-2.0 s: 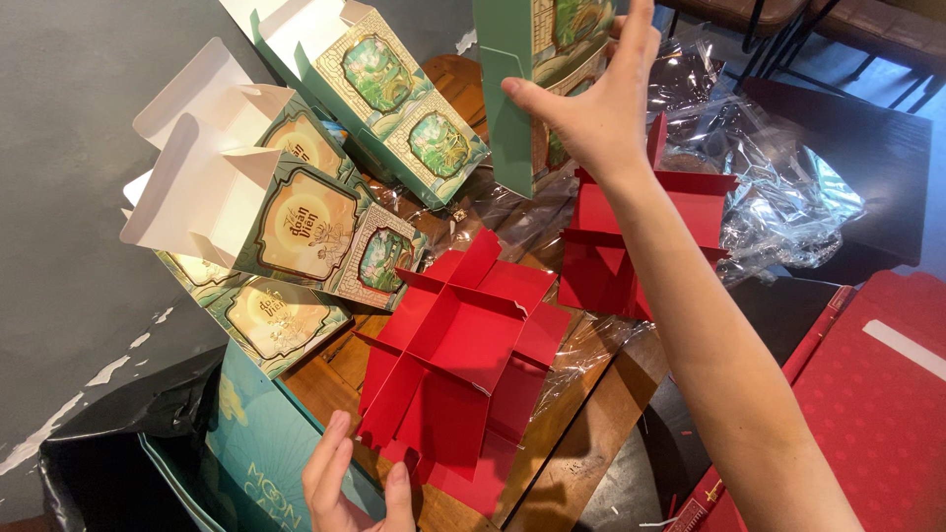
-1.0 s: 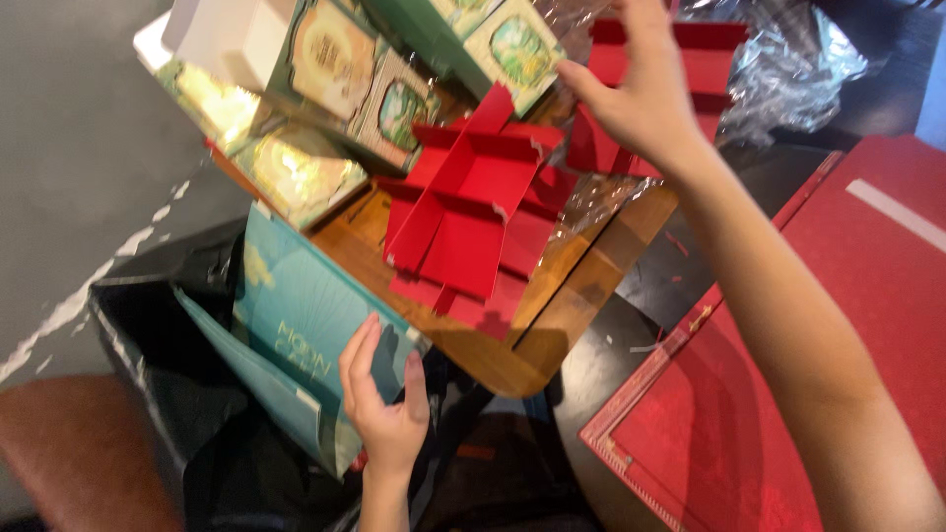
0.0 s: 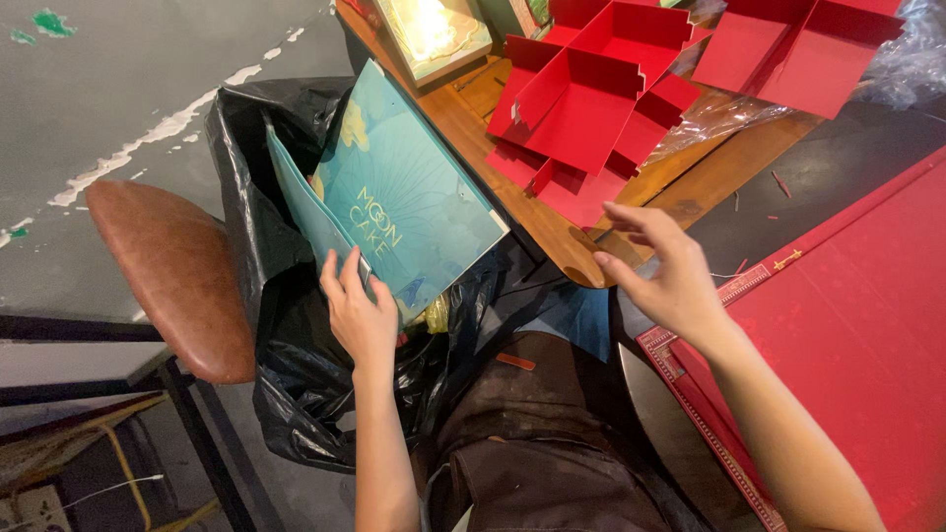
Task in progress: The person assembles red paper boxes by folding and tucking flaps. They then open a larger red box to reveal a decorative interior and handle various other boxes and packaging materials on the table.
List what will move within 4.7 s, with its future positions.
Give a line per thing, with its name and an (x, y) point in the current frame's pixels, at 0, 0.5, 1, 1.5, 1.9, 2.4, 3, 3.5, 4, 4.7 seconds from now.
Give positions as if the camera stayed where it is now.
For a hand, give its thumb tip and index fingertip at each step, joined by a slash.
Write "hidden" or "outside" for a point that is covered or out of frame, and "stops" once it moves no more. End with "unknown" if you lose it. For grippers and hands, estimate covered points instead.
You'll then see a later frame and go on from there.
bunch of teal paper bags: (313, 214) (350, 221) stops
stack of flat red box sheets: (843, 355) (843, 355) (843, 355) (843, 355) (858, 375) (857, 380) outside outside outside outside
flat red illustrated box sheet: (769, 269) (769, 269) (769, 269) (769, 269) (769, 269) (769, 269) (909, 358) (893, 360) outside (876, 401)
left hand: (375, 278)/(356, 250) (481, 238)/(473, 205) (689, 371)/(708, 343) (704, 351)/(712, 322) (736, 379)/(745, 328) (788, 441)/(793, 372) (703, 459)/(762, 422) (678, 468)/(733, 444) (723, 428)/(795, 436) (729, 449)/(727, 445)
right hand: (600, 257)/(609, 204) (578, 357)/(582, 307) (895, 474)/(941, 453) (896, 522)/outside outside outside outside outside outside outside

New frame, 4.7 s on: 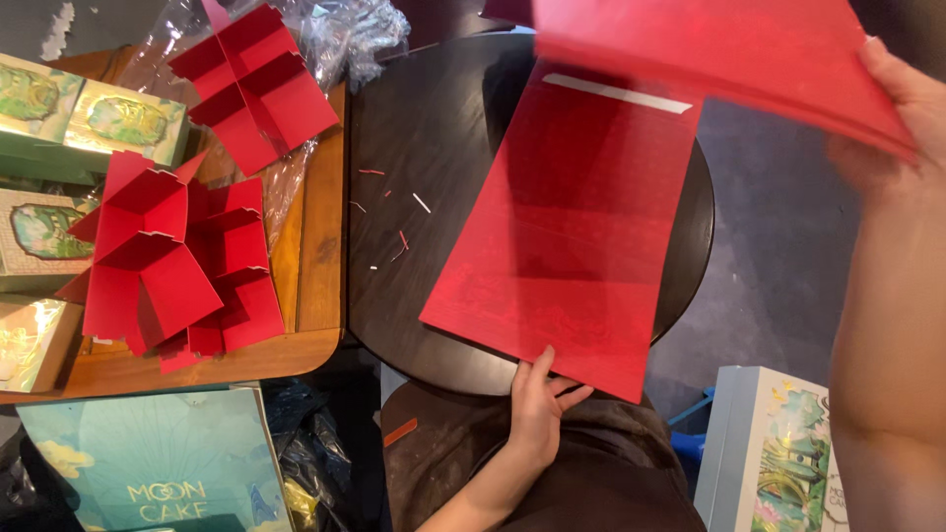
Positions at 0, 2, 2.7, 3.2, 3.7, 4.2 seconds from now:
teal Moon Cake paper bag: (160, 465) (160, 465) (160, 465) outside outside outside
stack of flat red box sheets: (724, 52) (603, 235) stops
yellow plastic bag of red cards: (300, 502) (300, 502) (300, 502) (300, 502) (300, 502) (201, 487)
left hand: (547, 352)/(556, 342) (202, 461)/(194, 448) outside outside outside outside
right hand: (885, 39)/(843, 25) (572, 309)/(567, 282) (259, 428)/(268, 371) outside outside (268, 445)/(266, 424)

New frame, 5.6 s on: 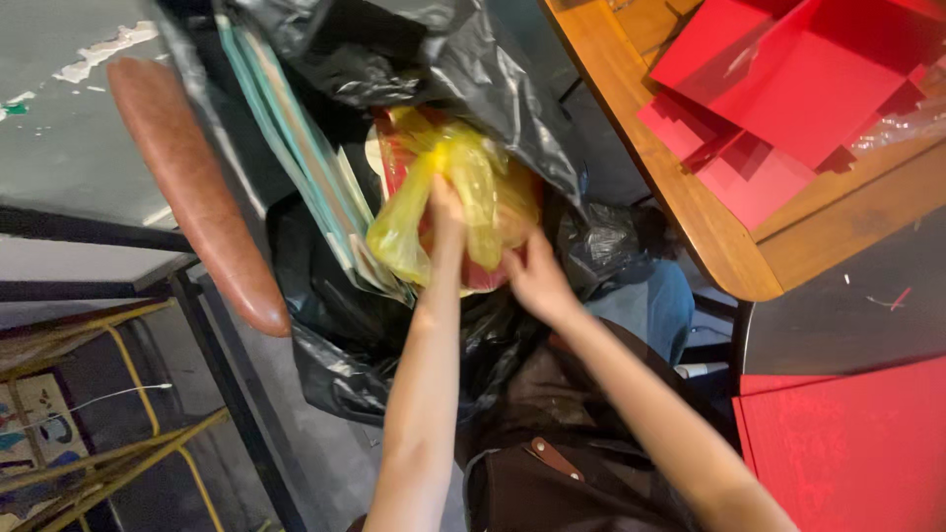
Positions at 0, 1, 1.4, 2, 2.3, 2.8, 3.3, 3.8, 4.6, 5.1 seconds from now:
stack of flat red box sheets: (857, 451) (857, 451) (857, 451) (857, 451) (857, 451) outside outside outside stops
yellow plastic bag of red cards: (451, 199) (434, 216) (454, 230) (480, 257) stops
left hand: (463, 167)/(443, 152) (430, 153)/(421, 143) (469, 289)/(456, 272) outside (871, 464)/(912, 428) (824, 509)/(842, 445) outside/(881, 509) outside outside outside
right hand: (509, 245)/(522, 225) (532, 246)/(573, 206) (723, 487)/(722, 417) outside outside outside outside outside outside outside

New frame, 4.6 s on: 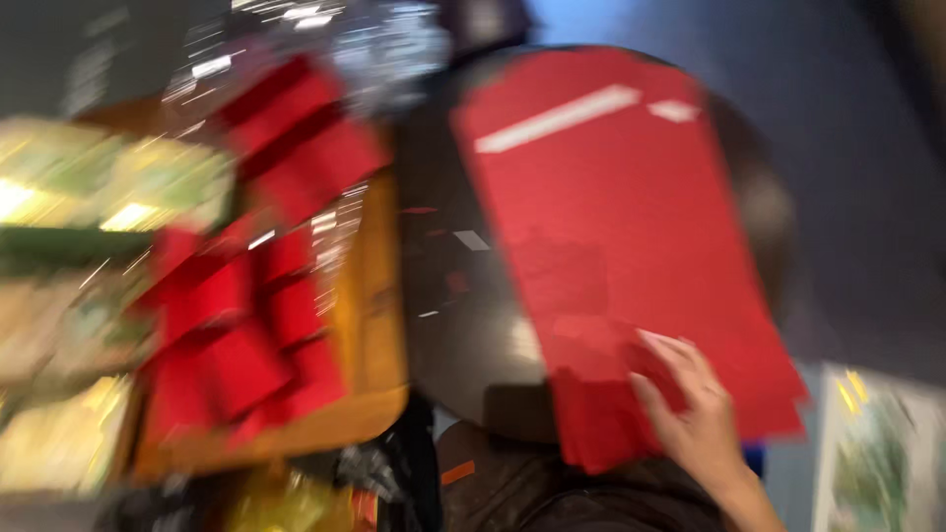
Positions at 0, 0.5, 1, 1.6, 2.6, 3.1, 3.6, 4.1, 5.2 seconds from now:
stack of flat red box sheets: (628, 259) (628, 259) (628, 259) (628, 259) (628, 259) (577, 247) (580, 252) (571, 240) (582, 353)
red illustrated folding box: (621, 251) (621, 251) (621, 251) (621, 251) (621, 251) (573, 240) (577, 241) (566, 233) (575, 283)
left hand: (249, 216)/(181, 213) outside/(730, 500) outside/(763, 518) outside/(773, 515) (492, 400)/(464, 344) (504, 405)/(482, 352) (494, 376)/(465, 322) (465, 358)/(445, 323) (501, 393)/(483, 336)
right hand: (638, 380)/(647, 338) (891, 519)/(828, 454) (766, 528)/outside (675, 493)/(718, 490) (650, 343)/(699, 304) (659, 381)/(705, 341) (666, 394)/(729, 344) (676, 364)/(724, 328) (734, 359)/(727, 340)

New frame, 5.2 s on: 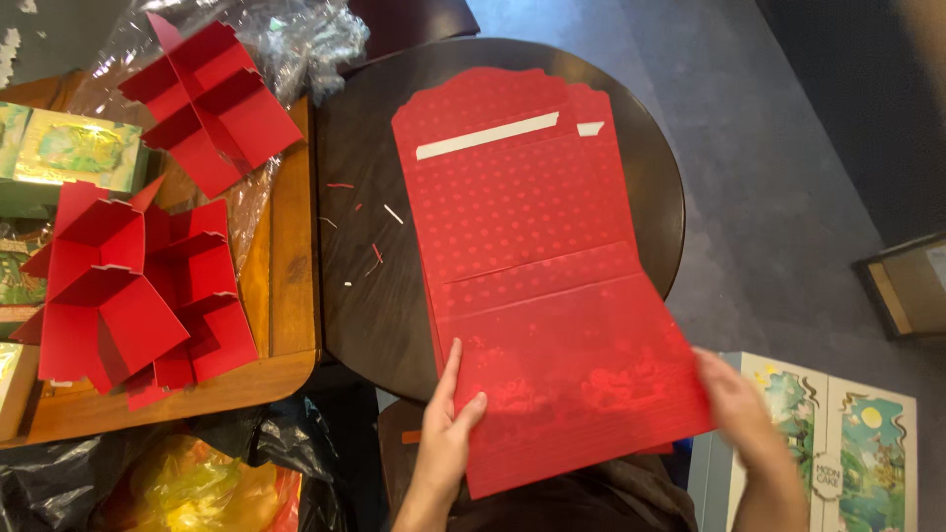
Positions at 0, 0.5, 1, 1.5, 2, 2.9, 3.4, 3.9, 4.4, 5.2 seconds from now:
red illustrated folding box: (547, 296) (548, 271) (553, 246) (556, 255) (543, 246) (582, 319) (595, 290) (578, 307) (587, 348) (553, 332)
left hand: (482, 399)/(464, 347) (416, 349)/(443, 328) (457, 319)/(460, 327) (460, 307)/(466, 327) (449, 305)/(456, 307) (423, 387)/(445, 388) (435, 366)/(445, 387) (429, 381)/(442, 386) (426, 412)/(439, 396) (445, 355)/(434, 327)
right hand: (693, 360)/(687, 344) (635, 284)/(628, 281) (632, 259)/(626, 259) (636, 258)/(628, 256) (651, 243)/(648, 238) (605, 264)/(589, 230) (660, 252)/(643, 242) (616, 292)/(598, 266) (607, 246)/(590, 229) (601, 308)/(581, 281)

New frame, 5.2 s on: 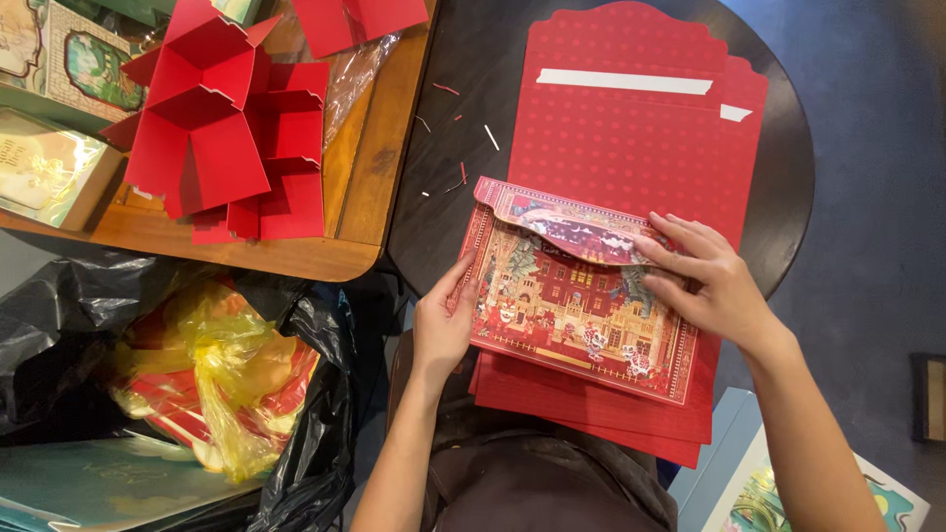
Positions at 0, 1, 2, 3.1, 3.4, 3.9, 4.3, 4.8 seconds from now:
red illustrated folding box: (584, 293) (594, 287) (596, 287) (582, 296) (594, 299) (607, 293) (614, 316) (605, 311)
red cardboard divider: (192, 106) (192, 106) (192, 106) (192, 106) (194, 133) (172, 133) (416, 210) (415, 202)
left hand: (475, 282)/(469, 252) (476, 276)/(474, 252) (476, 272)/(475, 251) (228, 247)/(185, 230) (146, 162)/(110, 148) (103, 191)/(95, 169) (278, 224)/(280, 215) (359, 231)/(376, 217)
right hand: (652, 277)/(641, 244) (590, 225)/(575, 191) (572, 211)/(573, 190) (639, 290)/(641, 243) (698, 318)/(733, 278) (706, 316)/(705, 289) (708, 322)/(706, 288) (723, 327)/(740, 298)

